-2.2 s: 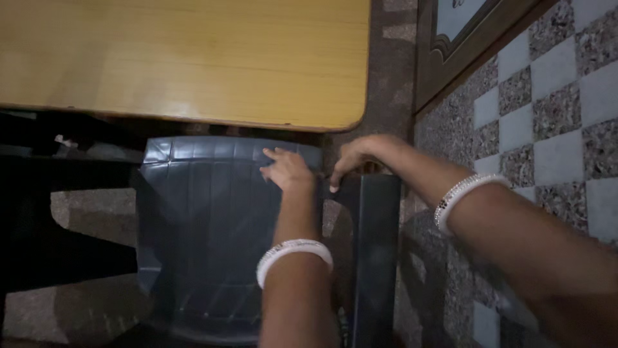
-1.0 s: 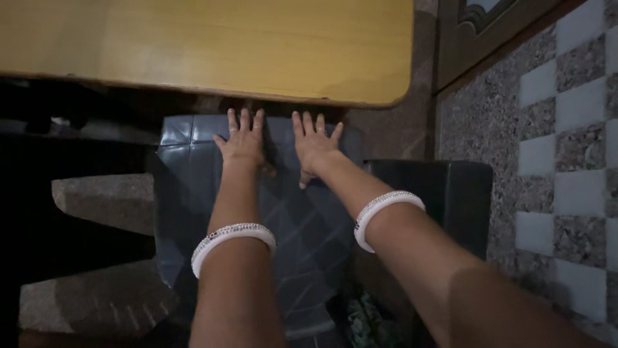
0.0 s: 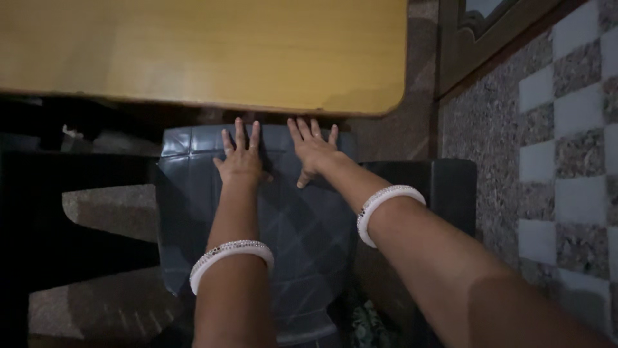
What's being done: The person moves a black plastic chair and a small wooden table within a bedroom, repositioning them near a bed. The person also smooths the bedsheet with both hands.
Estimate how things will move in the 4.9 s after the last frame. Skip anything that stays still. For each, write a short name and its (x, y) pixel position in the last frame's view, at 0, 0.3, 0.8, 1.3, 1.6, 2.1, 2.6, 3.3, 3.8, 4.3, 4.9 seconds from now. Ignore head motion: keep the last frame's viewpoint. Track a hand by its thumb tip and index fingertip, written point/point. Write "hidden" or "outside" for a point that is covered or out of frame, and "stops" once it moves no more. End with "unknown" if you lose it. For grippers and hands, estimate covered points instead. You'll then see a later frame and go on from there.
black plastic armchair: (259, 232) (257, 233) (255, 230) (235, 253) stops
left hand: (272, 182)/(256, 120) (271, 181)/(256, 119) (264, 182)/(251, 126) (250, 170)/(254, 156) (247, 206)/(244, 178) (100, 310)/(108, 260) outside outside outside outside outside
right hand: (302, 190)/(291, 118) (300, 189)/(291, 119) (293, 188)/(288, 130) (293, 185)/(283, 147) (298, 192)/(281, 153) (271, 226)/(266, 180) (207, 338)/(194, 260) (123, 287)/(124, 209) outside outside outside

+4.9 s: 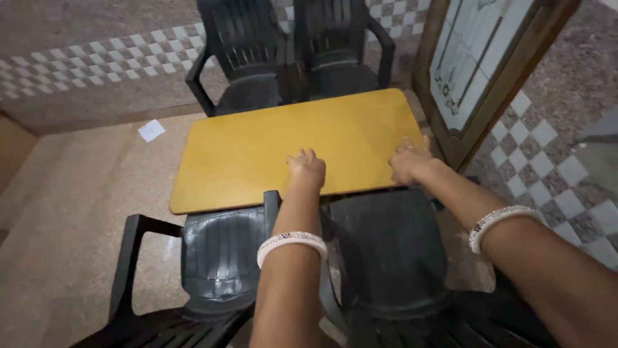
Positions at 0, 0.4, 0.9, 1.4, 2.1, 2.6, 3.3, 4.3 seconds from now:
black plastic armchair: (220, 271) (220, 271) (220, 271) (220, 271) (215, 254) (223, 245) (225, 270) (215, 272)
left hand: (315, 178)/(316, 165) (311, 178)/(311, 163) (232, 205)/(231, 192) (138, 302)/(98, 287) (98, 322)/(74, 329) (97, 320)/(70, 321) (207, 221)/(199, 216) (268, 225)/(254, 215)
right hand: (397, 179)/(394, 167) (382, 171)/(378, 158) (275, 203)/(276, 189) (151, 304)/(159, 277) (124, 333)/(126, 333) (123, 335)/(128, 332) (246, 217)/(234, 208) (268, 227)/(244, 218)

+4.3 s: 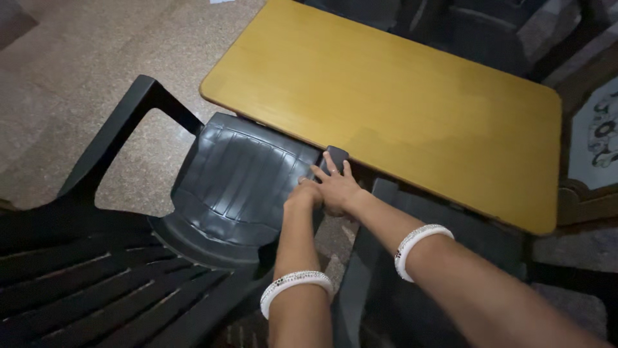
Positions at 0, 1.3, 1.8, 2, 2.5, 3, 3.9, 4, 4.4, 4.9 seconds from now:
black plastic armchair: (227, 208) (231, 214) (230, 213) (231, 214) (232, 210) (234, 212) (237, 215) (237, 217) (233, 210) (244, 204)
left hand: (324, 200)/(307, 178) (329, 212)/(327, 190) (331, 229)/(308, 181) (330, 229)/(310, 179) (326, 236)/(311, 179) (332, 233)/(312, 178) (337, 232)/(311, 183) (333, 235)/(328, 186) (345, 166)/(326, 140) (354, 150)/(337, 152)
right hand: (328, 206)/(300, 180) (325, 218)/(303, 188) (329, 206)/(317, 179) (330, 207)/(321, 181) (328, 208)/(323, 181) (333, 206)/(324, 180) (333, 206)/(319, 185) (335, 205)/(318, 185) (347, 164)/(349, 162) (365, 147)/(368, 153)

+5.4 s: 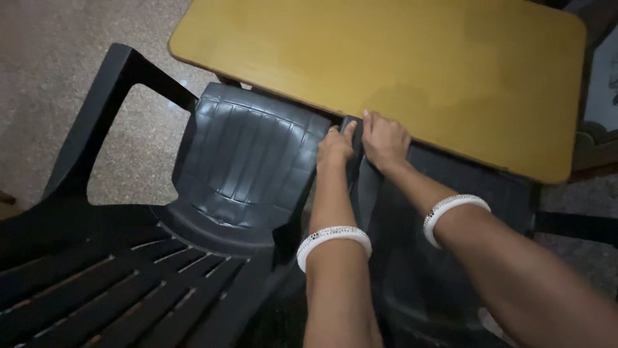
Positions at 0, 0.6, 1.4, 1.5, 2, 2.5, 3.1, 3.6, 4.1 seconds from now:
black plastic armchair: (237, 189) (224, 204) stops
left hand: (354, 121)/(334, 125) (347, 149)/(324, 112) (340, 170)/(333, 78) (321, 167)/(319, 87) (212, 88)/(207, 1) (174, 81)/(181, 14) (214, 54)/(238, 24) (159, 28)/outside (180, 65)/(204, 37)
right hand: (366, 112)/(371, 123) (360, 113)/(366, 98) (366, 131)/(385, 116) (372, 132)/(385, 123) (314, 72)/(340, 60) (271, 77)/(307, 74) (253, 80)/(280, 81) (200, 79)/(223, 72) (162, 50)/(182, 49)

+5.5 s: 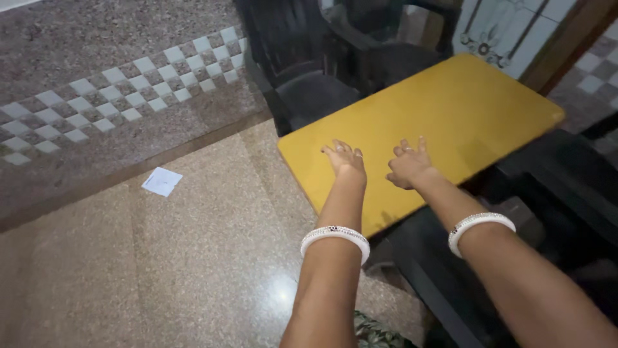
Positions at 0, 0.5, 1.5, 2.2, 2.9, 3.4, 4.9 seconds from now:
small yellow wooden table: (420, 135) (420, 135) (420, 135) (415, 153) (407, 157) (396, 146) (396, 146)
left hand: (358, 171)/(355, 147) (311, 142)/(307, 127) (320, 139)/(314, 129) (321, 137)/(319, 135) (327, 132)/(324, 138) (331, 141)/(329, 132) (346, 151)/(349, 149)
right hand: (389, 178)/(396, 167) (355, 152)/(360, 139) (332, 147)/(327, 128) (326, 154)/(319, 134) (327, 157)/(324, 136) (328, 170)/(332, 144) (329, 165)/(343, 153)

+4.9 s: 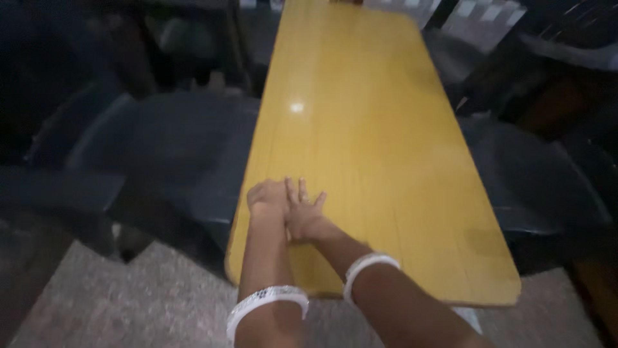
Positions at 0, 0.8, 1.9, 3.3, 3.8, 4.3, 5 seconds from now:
left hand: (285, 205)/(282, 198) (348, 177)/(342, 166) (444, 208)/(437, 185) (545, 258)/(508, 212) (529, 238)/(515, 224) (409, 254)/(402, 241) (362, 291)/(336, 264)
right hand: (285, 242)/(280, 209) (433, 209)/(439, 192) (452, 219)/(467, 202) (532, 237)/(582, 234) (540, 232)/(599, 235) (441, 276)/(469, 243) (395, 321)/(399, 288)

